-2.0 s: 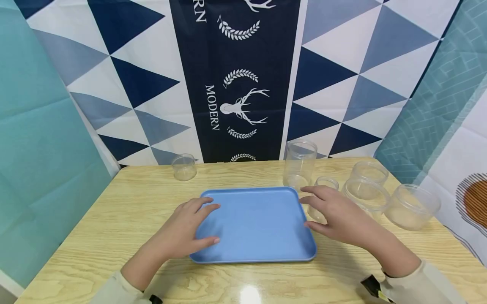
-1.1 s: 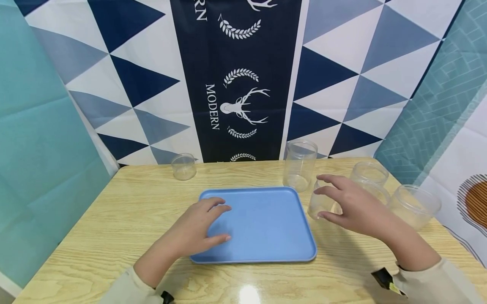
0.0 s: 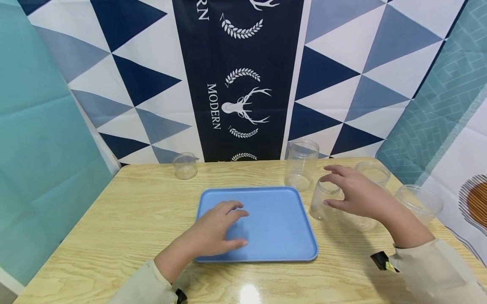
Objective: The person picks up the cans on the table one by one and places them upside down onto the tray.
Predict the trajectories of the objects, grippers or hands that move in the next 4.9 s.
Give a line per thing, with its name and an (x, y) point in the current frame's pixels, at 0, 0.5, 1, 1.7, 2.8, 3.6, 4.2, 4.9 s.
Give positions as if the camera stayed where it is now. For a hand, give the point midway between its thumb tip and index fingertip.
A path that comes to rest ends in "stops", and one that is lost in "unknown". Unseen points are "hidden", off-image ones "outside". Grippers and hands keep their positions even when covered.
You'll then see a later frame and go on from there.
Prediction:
tall narrow clear plastic can: (324, 198) (324, 198) (324, 198) (327, 199) (330, 199) (322, 202) (305, 202) (288, 203)
left hand: (255, 228) (266, 231) (273, 231) (281, 230) (288, 228) (283, 219) (277, 206) (270, 198)
right hand: (331, 193) (330, 191) (327, 191) (332, 191) (339, 191) (336, 195) (325, 199) (313, 205)

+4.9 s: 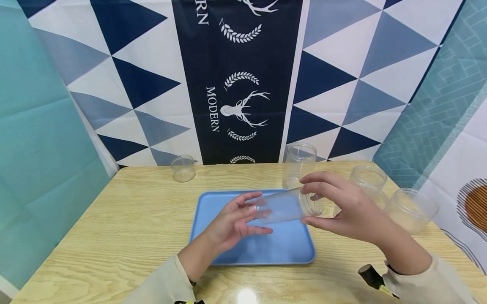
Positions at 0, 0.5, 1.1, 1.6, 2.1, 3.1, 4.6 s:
tall narrow clear plastic can: (286, 206) (275, 207) (260, 204) (241, 194) (221, 189) (205, 185) (205, 191)
left hand: (268, 201) (259, 202) (245, 200) (226, 190) (208, 184) (194, 177) (205, 178)
right hand: (310, 207) (298, 211) (304, 206) (308, 202) (308, 199) (311, 212) (312, 219)

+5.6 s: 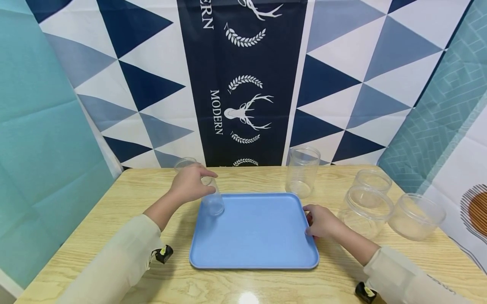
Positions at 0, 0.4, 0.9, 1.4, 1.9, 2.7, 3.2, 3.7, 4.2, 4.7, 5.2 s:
left hand: (223, 182) (227, 181) (228, 181) (230, 181) (232, 179) (238, 188) (244, 199) (258, 213) (268, 218) (278, 221) (284, 223)
right hand: (314, 222) (314, 222) (314, 223) (313, 222) (313, 222) (312, 218) (312, 219) (322, 223) (337, 218) (356, 213) (366, 208)

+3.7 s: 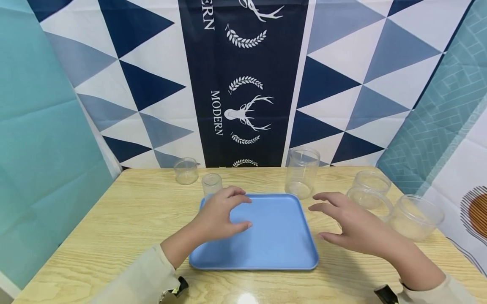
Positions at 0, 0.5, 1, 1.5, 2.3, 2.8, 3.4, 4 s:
large wide clear plastic can: (364, 213) (364, 213) (364, 213) (364, 213) (364, 213) (363, 213) (359, 214) (349, 210)
left hand: (259, 214) (268, 218) (278, 221) (284, 224) (303, 232) (311, 228) (316, 225) (316, 219)
right hand: (322, 223) (336, 218) (355, 214) (366, 209) (368, 204) (364, 201) (361, 202) (358, 199)

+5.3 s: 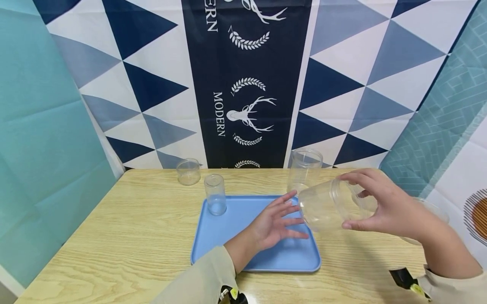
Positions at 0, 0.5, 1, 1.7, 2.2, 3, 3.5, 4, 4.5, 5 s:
large wide clear plastic can: (330, 206) (318, 210) (311, 213) (295, 209) (281, 207) (263, 208) (263, 204) (262, 203) (259, 203) (256, 204)
left hand: (303, 197) (300, 193) (297, 196) (282, 195) (270, 191) (259, 191) (261, 188) (268, 189) (271, 190) (274, 189)
right hand: (349, 204) (336, 212) (329, 216) (336, 203) (338, 198) (322, 223) (320, 231) stops

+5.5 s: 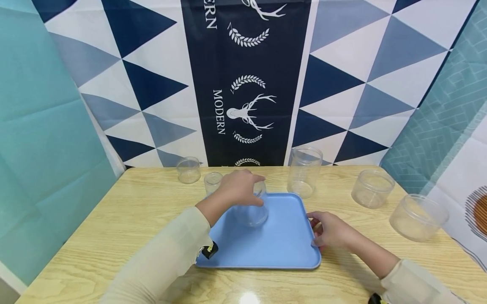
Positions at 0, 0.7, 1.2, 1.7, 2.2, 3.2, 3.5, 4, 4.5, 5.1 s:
left hand: (272, 191) (273, 191) (272, 192) (270, 188) (258, 190) (242, 198) (230, 196) (210, 192) (200, 182) (196, 173)
right hand: (318, 231) (318, 231) (318, 231) (318, 231) (318, 232) (311, 216) (308, 212) (298, 212) (293, 215) (283, 219)

